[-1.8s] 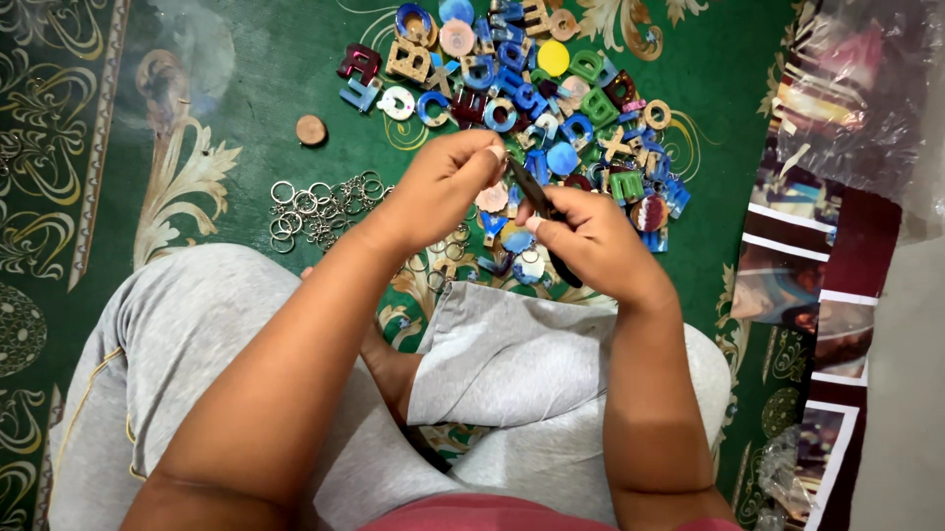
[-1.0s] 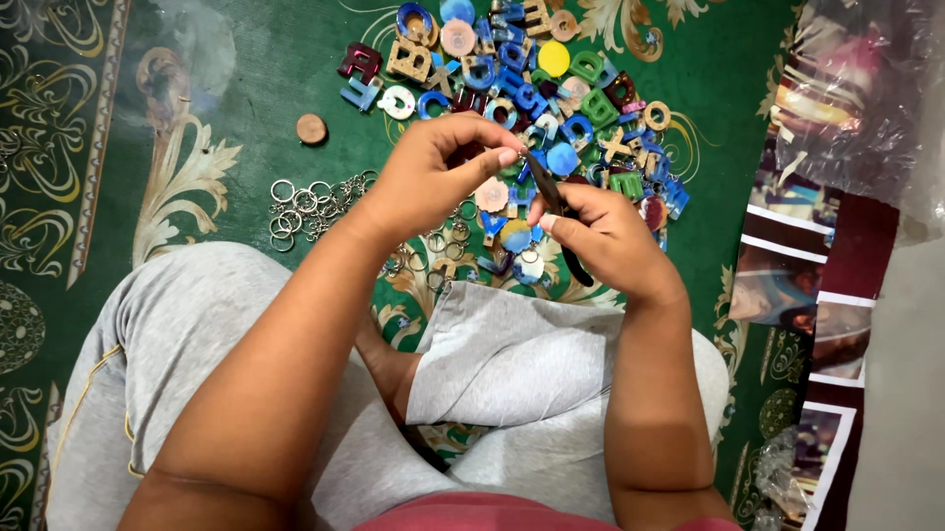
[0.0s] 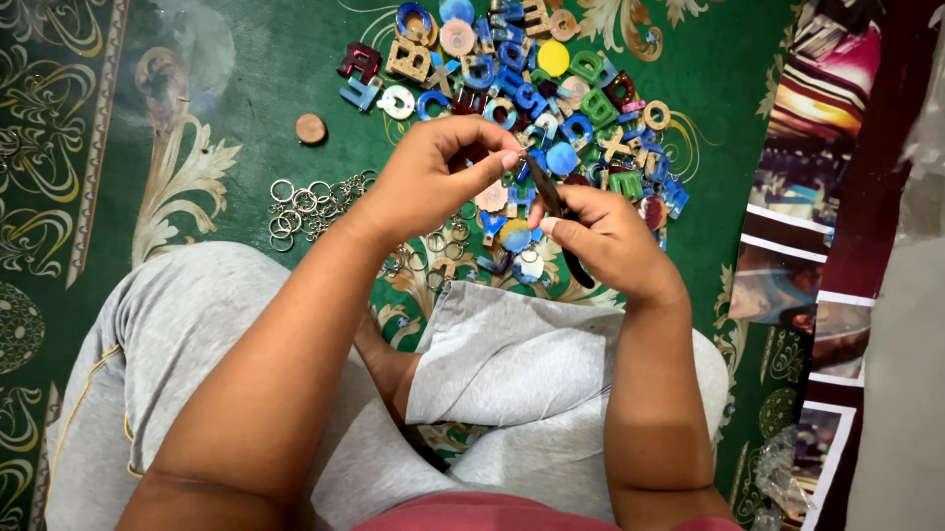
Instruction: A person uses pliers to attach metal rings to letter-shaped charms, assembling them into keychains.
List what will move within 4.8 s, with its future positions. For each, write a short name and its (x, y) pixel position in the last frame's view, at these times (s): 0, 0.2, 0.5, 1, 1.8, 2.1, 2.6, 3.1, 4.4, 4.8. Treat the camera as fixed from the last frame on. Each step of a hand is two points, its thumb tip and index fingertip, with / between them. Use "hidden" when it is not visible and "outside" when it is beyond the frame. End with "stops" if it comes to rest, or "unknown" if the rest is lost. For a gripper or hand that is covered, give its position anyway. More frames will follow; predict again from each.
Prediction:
black pliers: (552, 205) (549, 208) (541, 210) (540, 212) (537, 220) (555, 213) (570, 210) stops
metal key ring with chain: (521, 155) (515, 159) (494, 177) (501, 172) (498, 179) (526, 173) (542, 169) (534, 169) stops
left hand: (508, 163)/(517, 160) (507, 154)/(514, 151) (501, 150)/(511, 150) (503, 155)/(517, 143) (500, 163)/(521, 161) (477, 141)/(504, 146) (433, 175)/(461, 148) (446, 194)/(452, 165) (485, 173)/(521, 154) (489, 172)/(524, 155)
right hand: (544, 226)/(533, 229) (540, 229)/(530, 232) (533, 229)/(525, 235) (536, 233)/(525, 237) (528, 235)/(518, 242) (542, 227)/(527, 229) (555, 224)/(537, 221) (550, 226)/(534, 224) stops

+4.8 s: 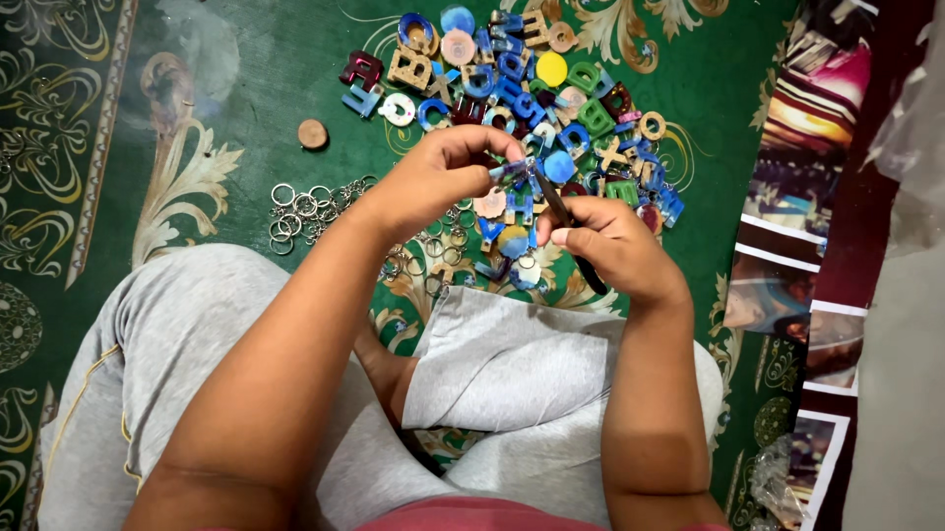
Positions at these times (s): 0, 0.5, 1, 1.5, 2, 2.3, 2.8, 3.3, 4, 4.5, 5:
black pliers: (561, 215) (561, 220) (564, 223) (549, 205) (547, 196) (539, 193) (543, 195) (537, 194) stops
blue and purple letter charm: (508, 171) (508, 176) (504, 182) (499, 156) (502, 167) (500, 174) (497, 173) (502, 189) (502, 193) (503, 191) (512, 195)
metal key ring with chain: (530, 171) (531, 179) (531, 182) (520, 156) (517, 155) (513, 158) (522, 149) (523, 159) (522, 162) (523, 158) (523, 149)
left hand: (489, 180)/(523, 164) (490, 185)/(526, 172) (479, 194)/(521, 180) (517, 154)/(520, 135) (507, 152)/(508, 149) (511, 152)/(509, 150) (506, 141)/(512, 148) (517, 152)/(525, 155) (521, 157)/(524, 161) (519, 154)/(522, 158) (514, 150)/(523, 150)
right hand: (552, 235)/(534, 237) (553, 241)/(537, 243) (557, 242)/(538, 246) (538, 220)/(528, 225) (536, 212)/(534, 219) (540, 214)/(535, 215) (552, 223)/(546, 202) (522, 223)/(540, 213) (522, 223)/(541, 218) (528, 221)/(534, 223) (522, 212)/(523, 215)

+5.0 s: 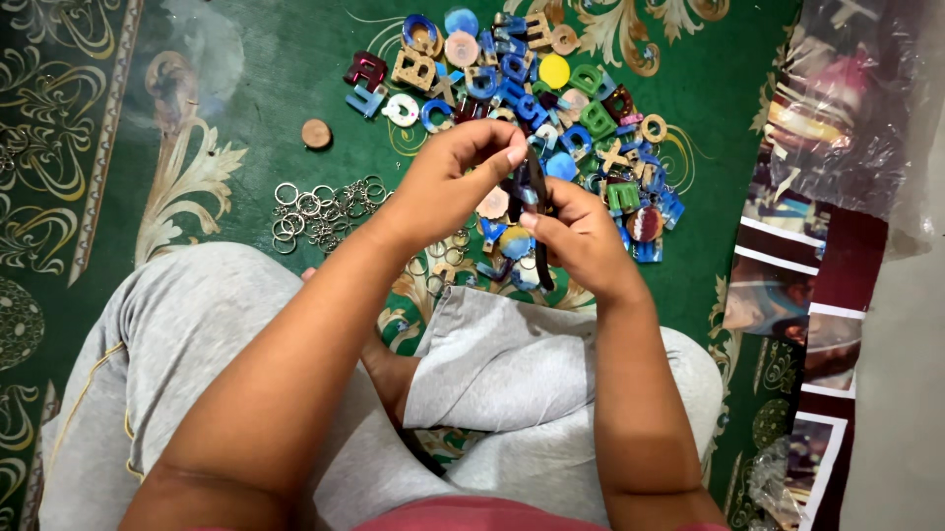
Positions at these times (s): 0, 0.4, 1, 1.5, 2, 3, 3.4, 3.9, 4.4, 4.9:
black pliers: (536, 195) (551, 201) (539, 201) (533, 195) (540, 211) (531, 193) (545, 182) (651, 204) (712, 208) (706, 246)
blue and purple letter charm: (515, 195) (518, 184) (512, 196) (515, 196) (494, 203) (496, 202) (509, 197) (633, 188) hidden hidden
round wood and resin charm: (314, 134) (314, 134) (314, 134) (314, 134) (314, 134) (314, 134) (314, 134) (314, 134) (314, 134) (353, 148)
metal key ring with chain: (527, 149) (529, 151) (527, 158) (522, 149) (522, 168) hidden hidden hidden hidden hidden
left hand: (518, 151)/(527, 151) (512, 153)/(527, 155) (521, 158)/(532, 159) (511, 151)/(526, 151) (516, 161)/(526, 167) (490, 174)/(497, 172) (497, 191)/(499, 193) (453, 154)/(458, 147) (451, 172)/(443, 168) (362, 151)/(358, 135)
right hand: (525, 212)/(526, 215) (553, 225)/(544, 200) (530, 222)/(534, 212) (538, 205)/(532, 189) (550, 235)/(547, 201) (509, 199)/(510, 194) (523, 194)/(527, 185) (641, 186)/(643, 187) (716, 198)/(722, 184) (720, 226)/(718, 241)

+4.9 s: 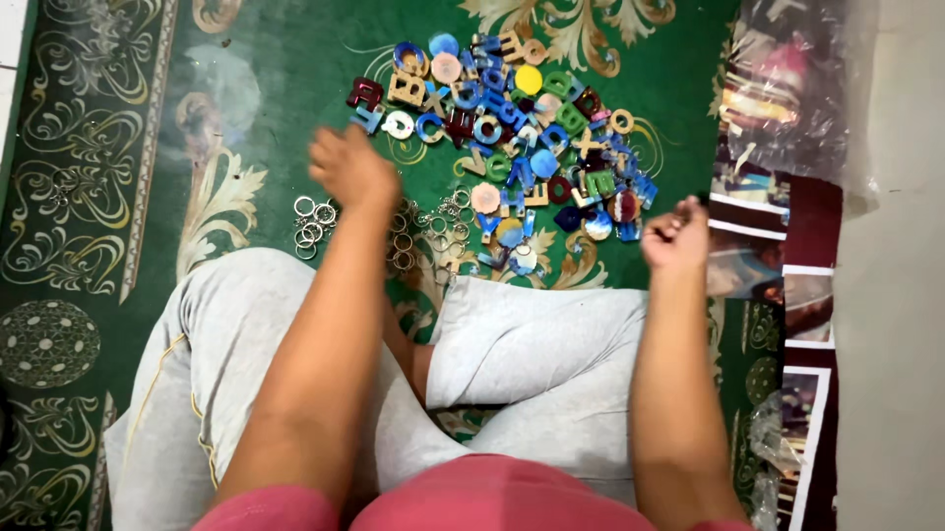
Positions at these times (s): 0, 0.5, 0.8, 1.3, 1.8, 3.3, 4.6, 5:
black pliers: (679, 215) (645, 204) (646, 194) (521, 174) (510, 172) (538, 153) (563, 140) (544, 143)
round wood and resin charm: (362, 152) (403, 159) (431, 163) (479, 185) hidden hidden hidden hidden
metal key ring with chain: hidden hidden hidden hidden hidden (507, 169) (530, 149) (510, 154)
left hand: (366, 157)/(362, 143) (374, 147)/(374, 143) (416, 165)/(419, 154) (477, 177)/(477, 163) (485, 167)/(482, 169) (483, 169)/(499, 164) (483, 143)/(486, 137) (494, 149)/(497, 142)
right hand: (689, 197)/(689, 210) (647, 185)/(648, 200) (649, 171)/(648, 186) (505, 169)/(505, 164) (491, 171)/(491, 170) (516, 165)/(545, 166) (544, 156)/(570, 152) (513, 156)/(550, 162)

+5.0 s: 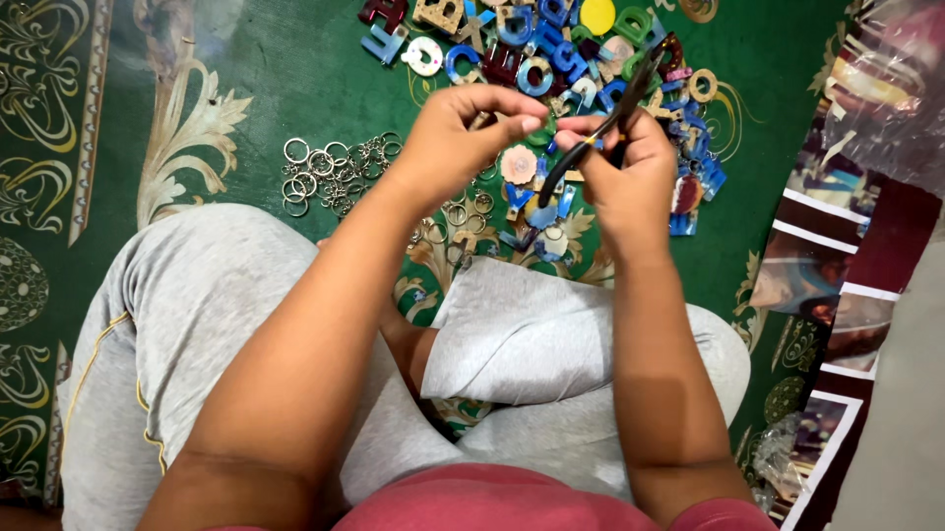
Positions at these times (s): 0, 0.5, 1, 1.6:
black pliers: (605, 125) (599, 137) (605, 129) (557, 170)
metal key ring with chain: (557, 133) (549, 131) (547, 133) (529, 107)
left hand: (538, 124)/(543, 115) (544, 127)/(548, 118) (546, 131)/(542, 131) (522, 100)/(528, 109)
right hand: (561, 135)/(608, 152) (553, 138)/(582, 147) (558, 133)/(605, 153) (540, 198)/(557, 196)

